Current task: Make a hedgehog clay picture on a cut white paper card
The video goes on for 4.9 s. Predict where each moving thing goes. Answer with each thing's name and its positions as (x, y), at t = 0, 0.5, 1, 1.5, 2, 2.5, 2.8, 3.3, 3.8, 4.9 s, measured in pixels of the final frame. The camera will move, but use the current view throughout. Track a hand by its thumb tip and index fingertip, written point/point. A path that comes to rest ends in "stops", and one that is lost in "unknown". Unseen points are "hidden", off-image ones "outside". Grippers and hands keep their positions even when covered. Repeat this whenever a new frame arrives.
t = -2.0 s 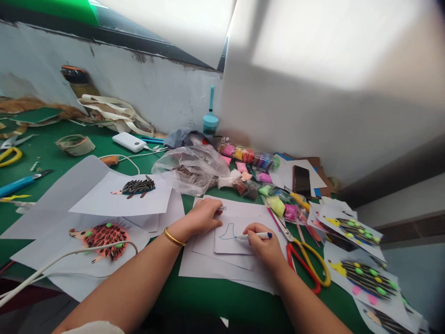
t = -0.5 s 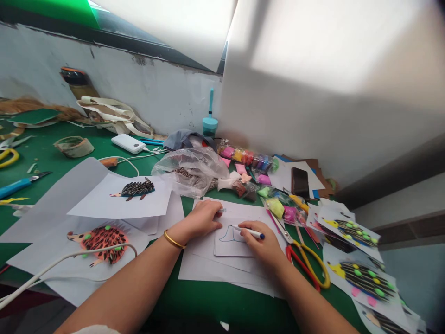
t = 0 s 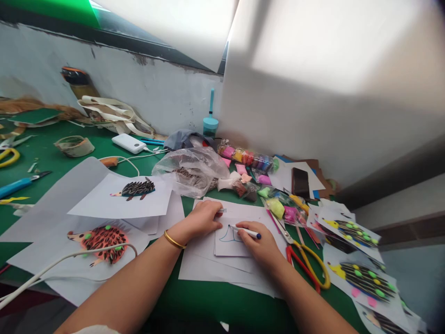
white marker pen with blue end: (246, 231) (261, 228) (273, 241) (267, 249) (275, 247) (276, 245) (280, 243) (270, 240) (259, 252) (259, 254)
right hand: (241, 231)/(237, 227) (256, 225)/(252, 223) (268, 237)/(263, 237) (262, 244)/(258, 245) (268, 241)/(264, 243) (270, 239)/(266, 242) (275, 236)/(270, 237) (264, 235)/(260, 236) (253, 248)/(248, 247) (253, 250)/(247, 253)

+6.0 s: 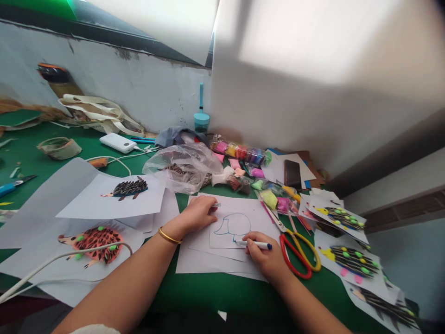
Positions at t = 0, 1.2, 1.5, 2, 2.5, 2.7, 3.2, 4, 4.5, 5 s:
white marker pen with blue end: (254, 244) (255, 244) (264, 240) (261, 241) (263, 243) (263, 242) (266, 240) (268, 242) (267, 234) (268, 236)
right hand: (248, 240)/(243, 242) (250, 241)/(245, 243) (258, 236)/(252, 238) (255, 237)/(250, 240) (256, 239)/(252, 242) (256, 238)/(252, 242) (258, 236)/(254, 239) (261, 235)/(256, 240) (260, 231)/(257, 224) (263, 232)/(259, 229)

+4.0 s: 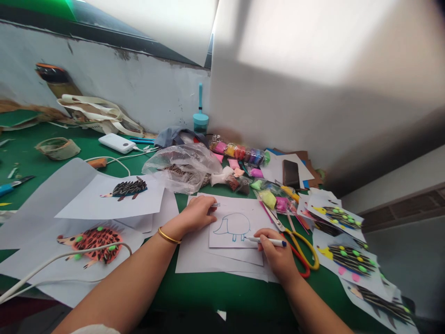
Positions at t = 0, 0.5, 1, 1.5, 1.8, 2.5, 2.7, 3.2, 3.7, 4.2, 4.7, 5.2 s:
white marker pen with blue end: (267, 241) (266, 233) (267, 235) (265, 231) (258, 224) (239, 221) (239, 221) (242, 222) (234, 227) stops
left hand: (213, 218)/(213, 210) (213, 217)/(214, 210) (214, 214)/(214, 210) (217, 207)/(214, 201) (214, 209)/(214, 203) (215, 214)/(215, 208) stops
right hand: (260, 235)/(255, 239) (259, 230)/(256, 224) (262, 231)/(258, 229) (262, 229)/(258, 225) (254, 222)/(250, 220) (236, 219)/(232, 221) (236, 220)/(233, 222) (237, 220)/(233, 221) (232, 227)/(228, 227) stops

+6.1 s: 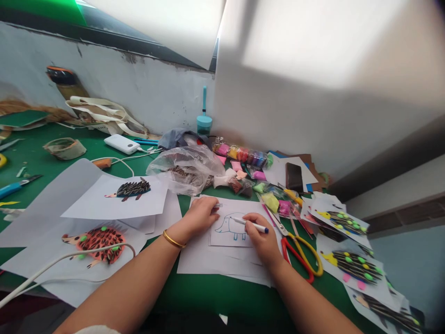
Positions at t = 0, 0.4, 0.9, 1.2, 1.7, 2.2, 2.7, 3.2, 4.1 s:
white marker pen with blue end: (251, 225) (257, 215) (252, 215) (256, 215) (244, 219) (243, 221) (246, 219) (246, 222) (247, 225)
small clear pen cap: (219, 206) (224, 207) (227, 214) (224, 210) (221, 206) stops
left hand: (218, 215)/(217, 210) (225, 211)/(226, 209) (229, 217)/(227, 217) (224, 212)/(222, 213) (222, 208)/(218, 213) stops
right hand: (247, 222)/(243, 221) (260, 211)/(253, 211) (254, 210)/(247, 212) (252, 211)/(250, 214) (239, 218)/(235, 217) (239, 219)/(235, 218) (241, 218)/(238, 217) (241, 220)/(237, 221) (243, 222)/(239, 225)

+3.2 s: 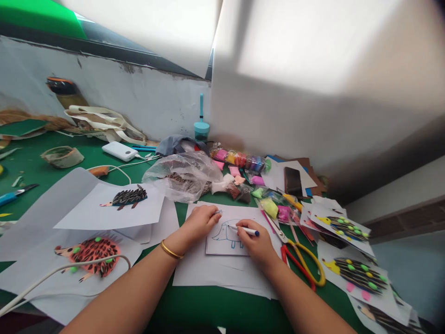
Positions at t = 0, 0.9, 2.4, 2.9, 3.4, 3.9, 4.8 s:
white marker pen with blue end: (244, 229) (246, 233) (247, 240) (247, 238) (248, 237) (248, 238) (246, 235)
right hand: (239, 228)/(236, 229) (241, 230)/(238, 233) (243, 237)/(239, 241) (243, 236)/(239, 238) (243, 234)/(240, 236) (244, 235)/(241, 237) (242, 233)/(238, 233)

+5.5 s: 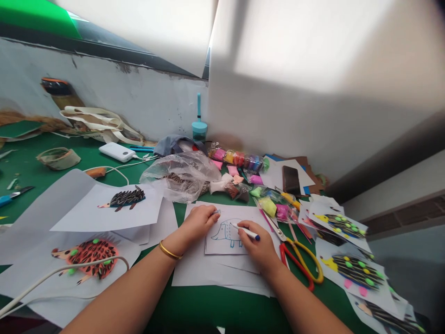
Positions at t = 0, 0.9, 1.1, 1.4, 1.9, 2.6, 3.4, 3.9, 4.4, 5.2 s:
right hand: (241, 230)/(237, 227) (242, 227)/(239, 223) (243, 227)/(240, 224) (243, 228)/(240, 226) (245, 230)/(240, 230) (245, 233)/(241, 236) (245, 235)/(242, 240) (247, 235)/(244, 240) (247, 232)/(244, 237) (246, 229)/(242, 233)

